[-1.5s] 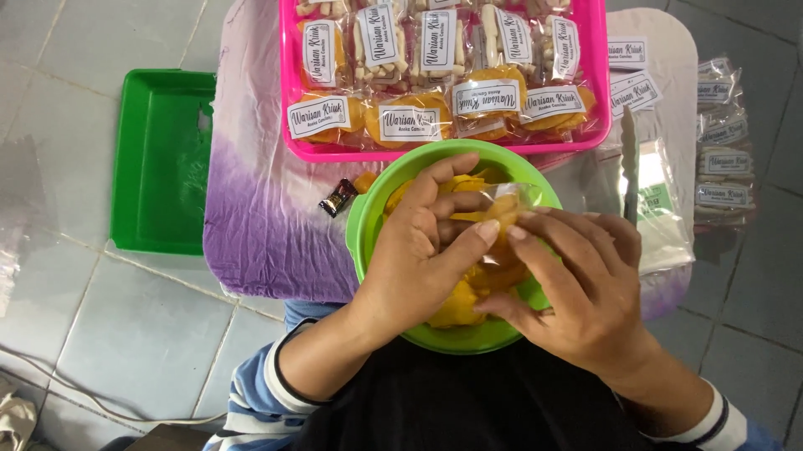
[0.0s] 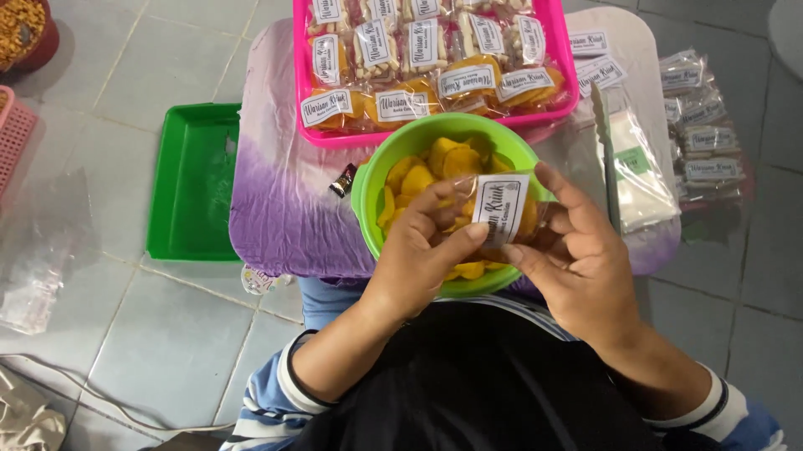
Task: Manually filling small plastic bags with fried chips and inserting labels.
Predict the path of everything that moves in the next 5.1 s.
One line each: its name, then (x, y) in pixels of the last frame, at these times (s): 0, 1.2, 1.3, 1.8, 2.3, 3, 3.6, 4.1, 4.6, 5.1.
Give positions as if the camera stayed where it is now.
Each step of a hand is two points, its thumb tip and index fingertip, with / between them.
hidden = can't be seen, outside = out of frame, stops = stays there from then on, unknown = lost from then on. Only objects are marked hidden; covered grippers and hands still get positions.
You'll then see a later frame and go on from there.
clear labeled bag of yellow chips: (499, 213) (505, 306) (504, 307) (498, 310) (492, 277) (499, 291) (484, 294) (491, 316) (493, 338) (483, 354)
left hand: (478, 234)/(474, 183) (479, 318)/(499, 265) (477, 320)/(497, 269) (469, 312)/(466, 230) (482, 295)/(467, 216) (478, 296)/(473, 266) (477, 275)/(484, 284) (477, 281)/(478, 288) (464, 293)/(468, 307) (477, 381)/(474, 301)
right hand: (512, 259)/(538, 169) (622, 270)/(627, 235) (653, 277)/(638, 257) (670, 361)/(562, 331) (607, 335)/(541, 305) (605, 293)/(622, 254) (520, 270)/(515, 257) (570, 272)/(569, 229) (499, 298)/(491, 298) (494, 333)/(486, 320)

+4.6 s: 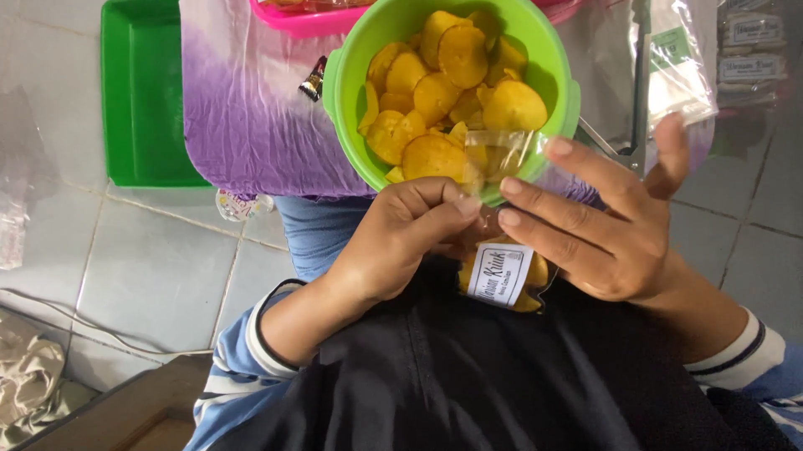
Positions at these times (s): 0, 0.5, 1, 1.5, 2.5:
clear labeled bag of yellow chips: (502, 261) (489, 279) (455, 232) (419, 163) outside
left hand: (466, 208)/(472, 225) (482, 310)/(479, 216) (444, 248)/(417, 163) (407, 188)/(357, 103) (373, 39)/outside
right hand: (510, 214)/(501, 214) (503, 255)/(493, 240) (497, 202)/(470, 163) (448, 201)/(450, 114) outside

